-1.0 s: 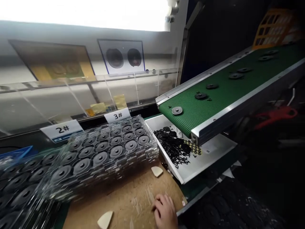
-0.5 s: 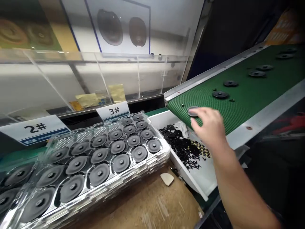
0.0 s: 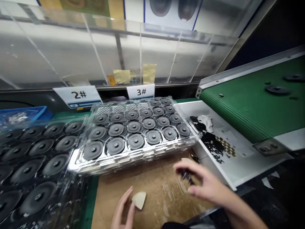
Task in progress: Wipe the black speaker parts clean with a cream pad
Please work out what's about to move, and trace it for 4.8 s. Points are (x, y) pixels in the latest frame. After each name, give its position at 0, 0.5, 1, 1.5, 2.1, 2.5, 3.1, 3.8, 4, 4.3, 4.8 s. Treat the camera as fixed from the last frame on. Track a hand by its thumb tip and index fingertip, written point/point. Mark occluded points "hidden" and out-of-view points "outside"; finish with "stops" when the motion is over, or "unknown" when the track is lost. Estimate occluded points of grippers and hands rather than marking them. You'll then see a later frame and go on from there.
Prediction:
black round speaker part: (187, 176) (156, 204) outside outside hidden hidden (161, 222) (148, 206) outside (139, 227) outside
cream triangular pad: (139, 200) (139, 200) (135, 207) outside outside (162, 200) (168, 196) (153, 228) outside outside outside
right hand: (186, 182)/(176, 165) (151, 227)/outside (135, 213)/(133, 206) outside outside (175, 216)/(163, 209) (172, 199)/(167, 188) outside/(155, 222) outside outside outside

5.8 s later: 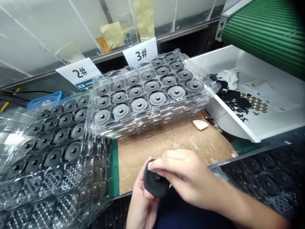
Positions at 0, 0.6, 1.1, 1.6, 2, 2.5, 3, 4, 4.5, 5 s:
black round speaker part: (156, 178) (150, 167) (162, 174) (164, 181) (156, 176) (150, 186) (151, 191) (150, 179) (155, 183) (161, 187)
cream triangular pad: (153, 167) (152, 183) (167, 159) (150, 165) (169, 153) (167, 141) (137, 187) (158, 202) (155, 176) (155, 156)
left hand: (152, 178)/(147, 159) (149, 172)/(149, 159) (159, 175)/(153, 158) (157, 182)/(162, 165) (143, 182)/(156, 159) (137, 198)/(152, 164) (142, 192)/(152, 164) (150, 190)/(147, 163) unknown
right hand: (163, 172)/(150, 170) (160, 183)/(148, 182) (175, 174)/(163, 173) (166, 164)/(154, 166) (175, 155)/(169, 148) (168, 145)/(161, 139) (163, 187)/(146, 193) (156, 195)/(143, 193) (169, 201)/(157, 196) (164, 163)/(153, 160)

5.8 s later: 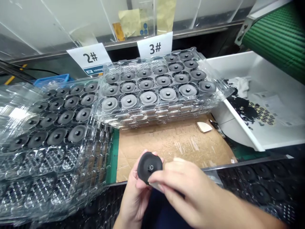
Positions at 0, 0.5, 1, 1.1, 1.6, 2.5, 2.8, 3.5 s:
black round speaker part: (150, 169) (153, 172) (157, 177) (154, 178) (141, 171) (163, 191) (176, 197) (247, 189)
cream triangular pad: (156, 185) (157, 159) (153, 152) (166, 142) (162, 153) stops
right hand: (155, 184)/(143, 182) (172, 170)/(158, 168) (166, 154)/(153, 152) (166, 142)/(158, 140) (165, 149)/(159, 149) (175, 204)/(166, 193) (190, 214)/(185, 207) (264, 203)/(262, 192)

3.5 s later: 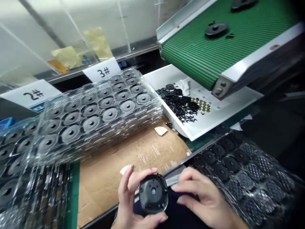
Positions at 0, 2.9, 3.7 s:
cream triangular pad: (125, 170) (125, 170) (59, 205)
left hand: (161, 215)/(130, 167) (106, 184)/(125, 179) (45, 221)/(71, 187)
right hand: (180, 196)/(171, 188) (112, 198)/(93, 187) (68, 200)/(57, 193)

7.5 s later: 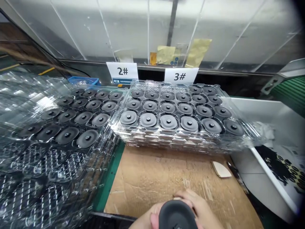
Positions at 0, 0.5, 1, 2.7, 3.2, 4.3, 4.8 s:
black round speaker part: hidden hidden outside hidden outside (160, 201) (176, 212)
cream triangular pad: hidden (176, 228) (173, 221) outside (180, 203) (178, 209) outside
right hand: (186, 197)/(179, 195) outside (195, 228)/(178, 223) outside (186, 209)/(178, 199) (184, 205)/(177, 199) outside

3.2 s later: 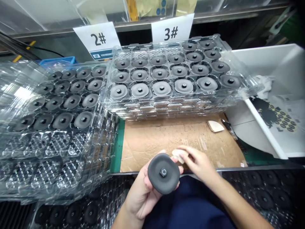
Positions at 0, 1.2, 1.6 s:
black round speaker part: (163, 173) (159, 154) (173, 158)
cream triangular pad: (178, 155) (177, 159) (178, 166)
left hand: (155, 180)/(165, 155) (155, 161)/(151, 143) (175, 163)/(170, 148)
right hand: (183, 157)/(176, 152) (182, 156)/(176, 153) (193, 175)/(177, 168)

